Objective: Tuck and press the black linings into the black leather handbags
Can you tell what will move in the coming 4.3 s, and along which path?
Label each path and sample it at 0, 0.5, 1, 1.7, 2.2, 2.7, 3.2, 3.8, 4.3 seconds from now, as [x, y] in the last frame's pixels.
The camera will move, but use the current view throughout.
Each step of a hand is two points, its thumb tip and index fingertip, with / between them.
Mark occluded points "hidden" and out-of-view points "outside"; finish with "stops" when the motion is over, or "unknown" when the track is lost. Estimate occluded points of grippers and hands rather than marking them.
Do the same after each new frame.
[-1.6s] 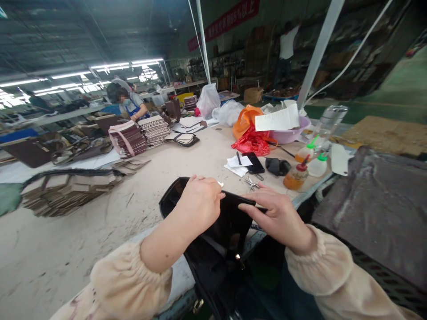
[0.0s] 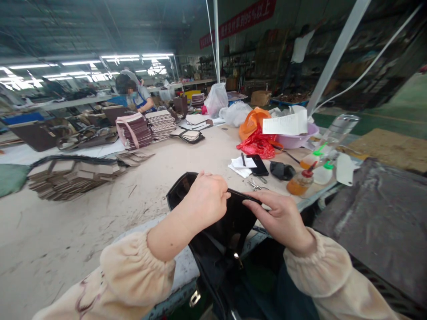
left hand: [228, 194]/[225, 201] [227, 193]/[223, 201] [225, 193]/[223, 202] [224, 192]/[224, 199] [216, 189]/[213, 193] [223, 184]/[217, 191] [222, 183]/[216, 191] [218, 185]/[214, 193] [218, 185]/[213, 193]
right hand: [248, 202]/[240, 197] [249, 206]/[241, 194] [244, 209]/[232, 194] [230, 197]/[227, 192] [236, 194]/[236, 198] [248, 192]/[250, 195] [249, 191]/[257, 201] [233, 190]/[241, 194] [246, 192]/[254, 200]

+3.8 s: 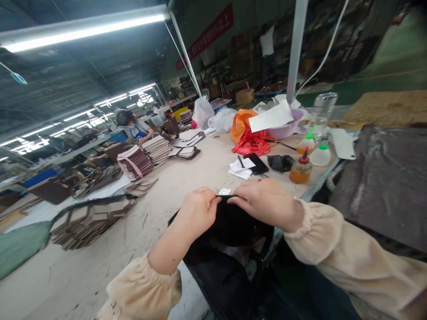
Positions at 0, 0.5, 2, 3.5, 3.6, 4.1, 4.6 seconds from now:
black leather handbag with black lining: [225, 258] [226, 258] [226, 255] [233, 257] [231, 257] [246, 259] [264, 258]
left hand: [217, 198]/[215, 206] [217, 198]/[215, 207] [206, 198]/[204, 204] [204, 195]/[203, 204] [205, 198]/[202, 206] [215, 203]/[212, 206] [227, 194]/[220, 202]
right hand: [230, 200]/[241, 200] [244, 198]/[255, 203] [228, 197]/[238, 202] [215, 197]/[223, 199] [212, 196]/[219, 198] [231, 198]/[242, 198] [243, 201]/[259, 207]

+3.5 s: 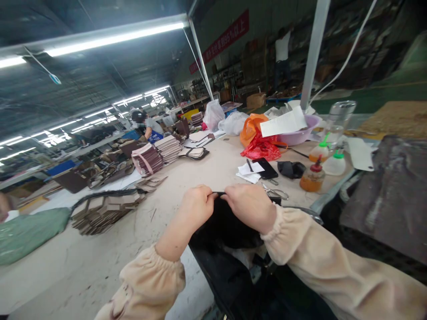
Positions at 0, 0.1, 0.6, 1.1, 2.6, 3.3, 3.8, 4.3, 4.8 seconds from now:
black leather handbag with black lining: [240, 256] [239, 255] [253, 259] [272, 260] [274, 249] [275, 262] [267, 267] [271, 262] [271, 258]
left hand: [214, 194]/[212, 203] [216, 197]/[212, 205] [225, 202]/[222, 205] [237, 194]/[230, 202] [234, 191]/[230, 195] [230, 208]/[236, 195] [219, 207]/[222, 198] [236, 200]/[232, 197] [236, 192]/[236, 196]
right hand: [226, 196]/[233, 200] [223, 196]/[229, 198] [241, 199]/[252, 200] [253, 203]/[268, 210] [240, 195]/[252, 198] [250, 194]/[260, 197] [248, 194]/[257, 199] [250, 191]/[257, 196] [251, 190]/[260, 196]

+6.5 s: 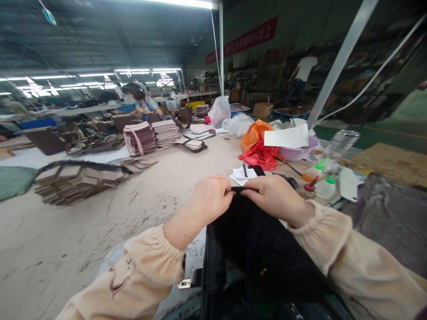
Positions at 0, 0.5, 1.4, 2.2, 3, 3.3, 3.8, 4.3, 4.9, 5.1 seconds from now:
left hand: [232, 192]/[228, 196] [232, 189]/[228, 194] [232, 188]/[228, 193] [232, 187]/[229, 192] [231, 187]/[228, 192] [229, 189]/[227, 194] [228, 189]/[227, 194] [227, 192]/[229, 188] [229, 191]/[231, 192] [230, 191]/[232, 192]
right hand: [244, 191]/[245, 195] [244, 190]/[248, 196] [243, 190]/[250, 198] [243, 187]/[248, 193] [245, 192]/[239, 188] [240, 188]/[237, 190] [241, 187]/[241, 191] stops

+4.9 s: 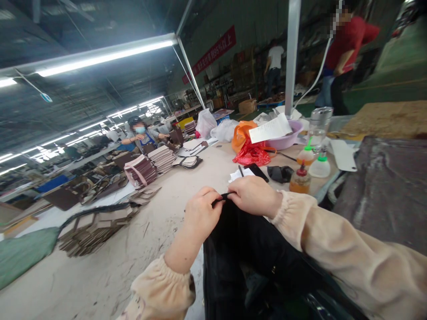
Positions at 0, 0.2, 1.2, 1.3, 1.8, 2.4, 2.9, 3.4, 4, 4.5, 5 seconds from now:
black leather handbag with black lining: [254, 265] [253, 265] [256, 265] [256, 265] [256, 265] [257, 264] [255, 265] [250, 268] [254, 270] [255, 267] [247, 260]
left hand: [220, 201]/[223, 201] [221, 200]/[224, 201] [220, 198]/[222, 201] [220, 197]/[220, 200] [219, 197]/[219, 201] [219, 196]/[218, 201] [218, 197]/[217, 201] [213, 205]/[207, 192] [210, 208]/[204, 218] [209, 204]/[205, 215] [211, 212]/[201, 222]

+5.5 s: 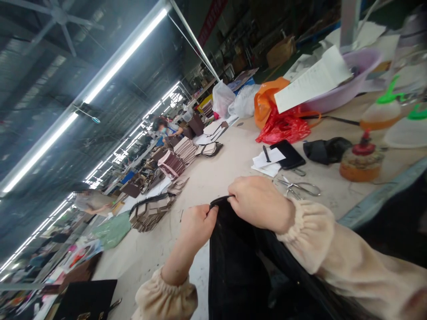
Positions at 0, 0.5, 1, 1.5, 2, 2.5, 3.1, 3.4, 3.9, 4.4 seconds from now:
black leather handbag with black lining: [262, 274] [263, 271] [260, 263] [262, 264] [264, 265] [259, 267] [264, 267] [266, 263] stops
left hand: [216, 207]/[209, 225] [216, 203]/[212, 218] [220, 209]/[225, 208] [218, 204]/[218, 216] [216, 206]/[219, 196] [220, 207]/[220, 201] [222, 201]/[223, 201] stops
right hand: [234, 193]/[237, 198] [234, 192]/[238, 197] [235, 193]/[241, 197] [235, 193]/[242, 198] [239, 194]/[236, 194] [245, 203]/[232, 192] [244, 200]/[240, 201] [247, 192]/[240, 194] stops

